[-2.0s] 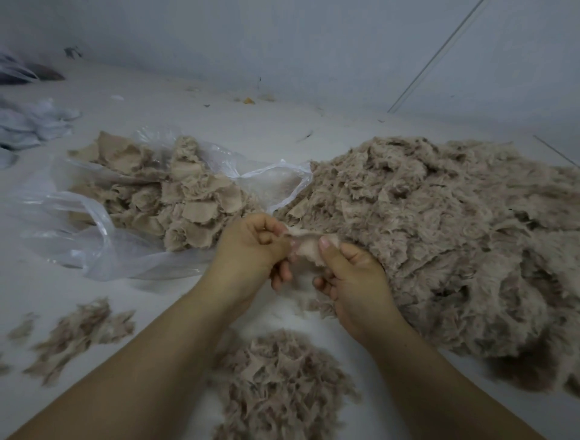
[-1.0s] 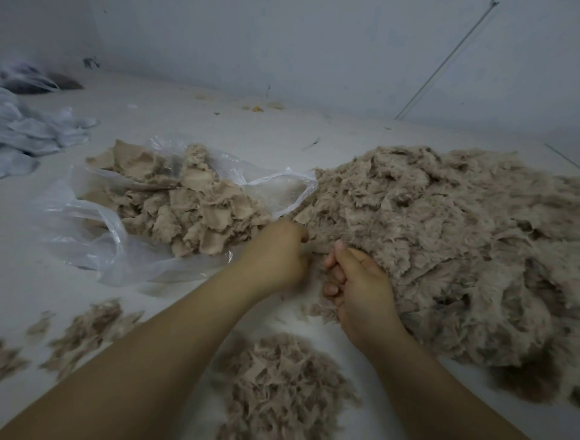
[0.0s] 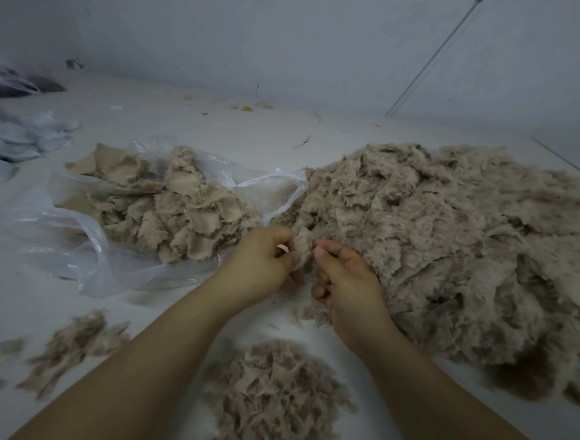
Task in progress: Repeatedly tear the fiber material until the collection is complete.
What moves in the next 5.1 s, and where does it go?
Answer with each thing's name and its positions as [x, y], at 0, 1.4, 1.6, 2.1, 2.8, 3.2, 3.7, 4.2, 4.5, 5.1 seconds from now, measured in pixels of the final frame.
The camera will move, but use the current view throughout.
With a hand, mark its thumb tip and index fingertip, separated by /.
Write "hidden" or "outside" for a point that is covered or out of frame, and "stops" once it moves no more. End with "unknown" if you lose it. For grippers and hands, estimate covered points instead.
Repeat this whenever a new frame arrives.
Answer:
beige fiber piece: [302, 247] [322, 252] [309, 257] [299, 271] [296, 279] [301, 264] [299, 257] [284, 228] [261, 222] [218, 210]
left hand: [291, 252]/[291, 259] [305, 259]/[314, 266] [289, 233]/[290, 226] [314, 259]/[319, 245] [303, 240]/[304, 254] [298, 247]/[294, 255] [299, 283]/[294, 255] [268, 226]/[274, 226] [193, 226]/[187, 224] [295, 234]/[295, 238]
right hand: [316, 250]/[310, 245] [313, 246]/[313, 268] [313, 251]/[311, 260] [302, 255]/[294, 271] [299, 262]/[301, 283] [307, 250]/[314, 282] [316, 248]/[317, 279] [313, 248]/[298, 269] stops

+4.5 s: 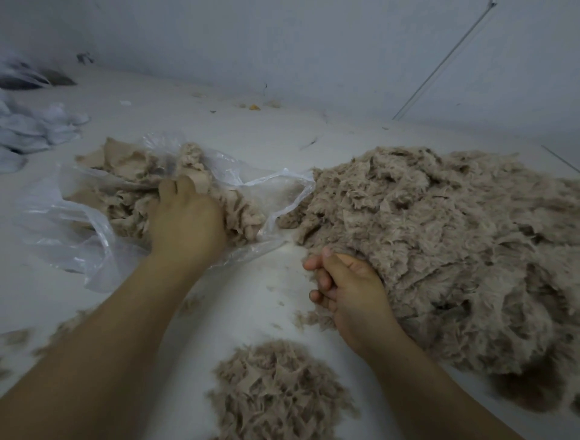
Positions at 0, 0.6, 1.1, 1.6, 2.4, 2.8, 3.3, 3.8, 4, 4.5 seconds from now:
beige fiber piece: [269, 221] [225, 208] stops
beige fiber piece: hidden [316, 225] [315, 244] [305, 260] [308, 287] [301, 272] [302, 264] [304, 265] [299, 281] [305, 267]
left hand: [199, 223]/[194, 221] [301, 234]/[300, 238] [297, 266]/[300, 274] [299, 240]/[302, 252] [309, 291]/[301, 282] [295, 257]/[288, 266] [293, 238]/[296, 261] [291, 243]/[291, 260] [314, 243]/[309, 259] [273, 225]/[281, 239]
right hand: [321, 247]/[304, 267] [321, 247]/[306, 267] [316, 250]/[306, 263] [310, 262]/[300, 273] [322, 255]/[321, 268] [320, 249]/[314, 262] [315, 261]/[320, 276] [314, 262]/[327, 280] [309, 265]/[321, 284] [314, 254]/[314, 273]

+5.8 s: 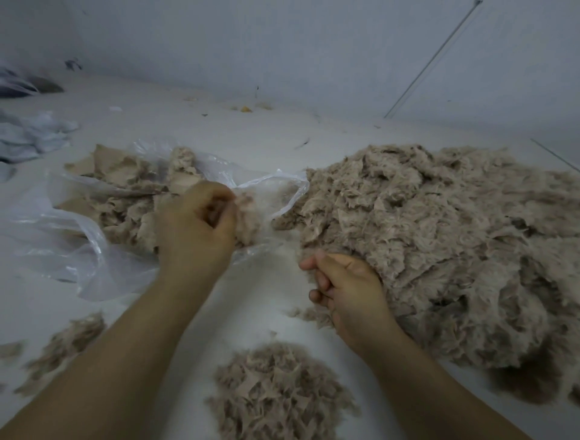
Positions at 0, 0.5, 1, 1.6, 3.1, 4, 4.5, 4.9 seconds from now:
beige fiber piece: [243, 216] [214, 214] [188, 212] stops
beige fiber piece: hidden hidden [318, 245] [318, 251] [317, 250] [315, 254] [283, 222] [311, 249]
left hand: [230, 204]/[239, 204] [223, 230]/[226, 222] [304, 249]/[307, 260] [301, 277]/[304, 278] [312, 235]/[310, 230] [330, 238]/[304, 249] [262, 217]/[269, 226] [301, 239]/[308, 250]
right hand: [317, 253]/[302, 272] [313, 251]/[300, 268] [323, 244]/[313, 262] [317, 257]/[311, 258] [320, 265]/[317, 267] [309, 258]/[297, 257] [321, 258]/[315, 256] [324, 236]/[306, 252]

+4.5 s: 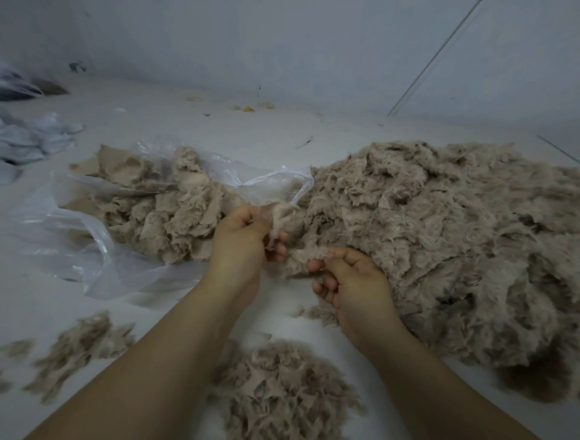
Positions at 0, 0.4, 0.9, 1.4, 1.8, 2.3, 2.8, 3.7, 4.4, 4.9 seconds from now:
beige fiber piece: [286, 220] [315, 247] [306, 249] [314, 255] [327, 272] [320, 265] [314, 265] [318, 265] hidden hidden
left hand: [266, 216]/[273, 225] [305, 237]/[312, 248] [308, 243]/[300, 252] [295, 237]/[298, 246] [294, 242]/[284, 249] [334, 269]/[299, 270] [292, 235]/[292, 260] [313, 249]/[300, 265] unknown
right hand: [325, 257]/[319, 254] [328, 234]/[310, 250] [312, 252]/[309, 267] [315, 251]/[303, 264] [317, 251]/[306, 262] [310, 255]/[302, 264] [320, 248]/[307, 259] [318, 247]/[308, 265] [322, 249]/[309, 259] [327, 248]/[310, 253]

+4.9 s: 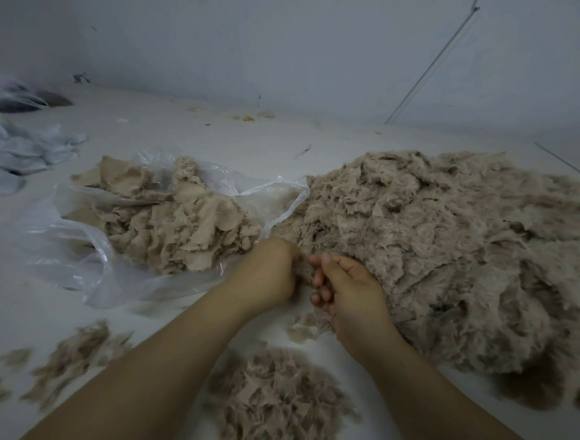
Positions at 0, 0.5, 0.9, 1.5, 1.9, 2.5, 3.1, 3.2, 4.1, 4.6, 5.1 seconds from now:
beige fiber piece: [303, 266] [311, 267] [293, 257] [303, 256] [297, 261] [301, 264] [299, 273] [305, 270] [303, 264] [307, 276] [304, 269]
left hand: [293, 269]/[293, 273] [294, 266]/[313, 262] [279, 237]/[271, 235] [291, 259]/[300, 236] [281, 262]/[282, 232] [294, 247]/[292, 248] [268, 233]/[267, 248] [272, 233]/[260, 259] [287, 234]/[286, 258] [311, 243]/[313, 252] [291, 228]/[295, 257]
right hand: [322, 256]/[306, 261] [322, 244]/[309, 268] [317, 258]/[308, 271] [311, 257]/[303, 262] [310, 260]/[305, 266] [302, 265]/[299, 271] [311, 263]/[311, 275] [314, 261]/[317, 274] [310, 260]/[301, 273] [306, 263]/[296, 282] [309, 262]/[300, 275]

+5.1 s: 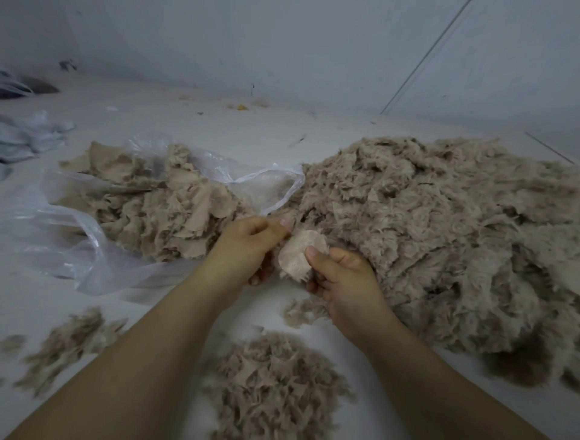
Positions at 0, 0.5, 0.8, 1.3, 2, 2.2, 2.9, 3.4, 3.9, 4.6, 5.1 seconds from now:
beige fiber piece: [301, 254] [306, 243] [209, 199] [183, 229] [183, 229] [183, 229] [183, 229] [183, 229] [183, 229] [183, 229] hidden
beige fiber piece: hidden hidden hidden hidden [310, 224] [318, 243] [294, 236] [300, 235] [298, 254] [299, 248] hidden
left hand: [287, 213]/[291, 242] [309, 244]/[301, 224] [196, 198]/[204, 199] [240, 228]/[249, 223] [303, 234]/[307, 238] [317, 243]/[317, 247] [266, 214]/[270, 220] [283, 230]/[284, 229] [292, 228]/[297, 243] [289, 230]/[293, 229] [166, 231]/[169, 234]
right hand: [305, 248]/[296, 260] [307, 242]/[296, 258] [317, 236]/[301, 257] [318, 237]/[303, 257] [307, 244]/[312, 217] [306, 250]/[311, 213] [303, 250]/[300, 253] [313, 235]/[305, 259] [299, 257]/[300, 271] [316, 239]/[313, 266] [317, 238]/[306, 261]

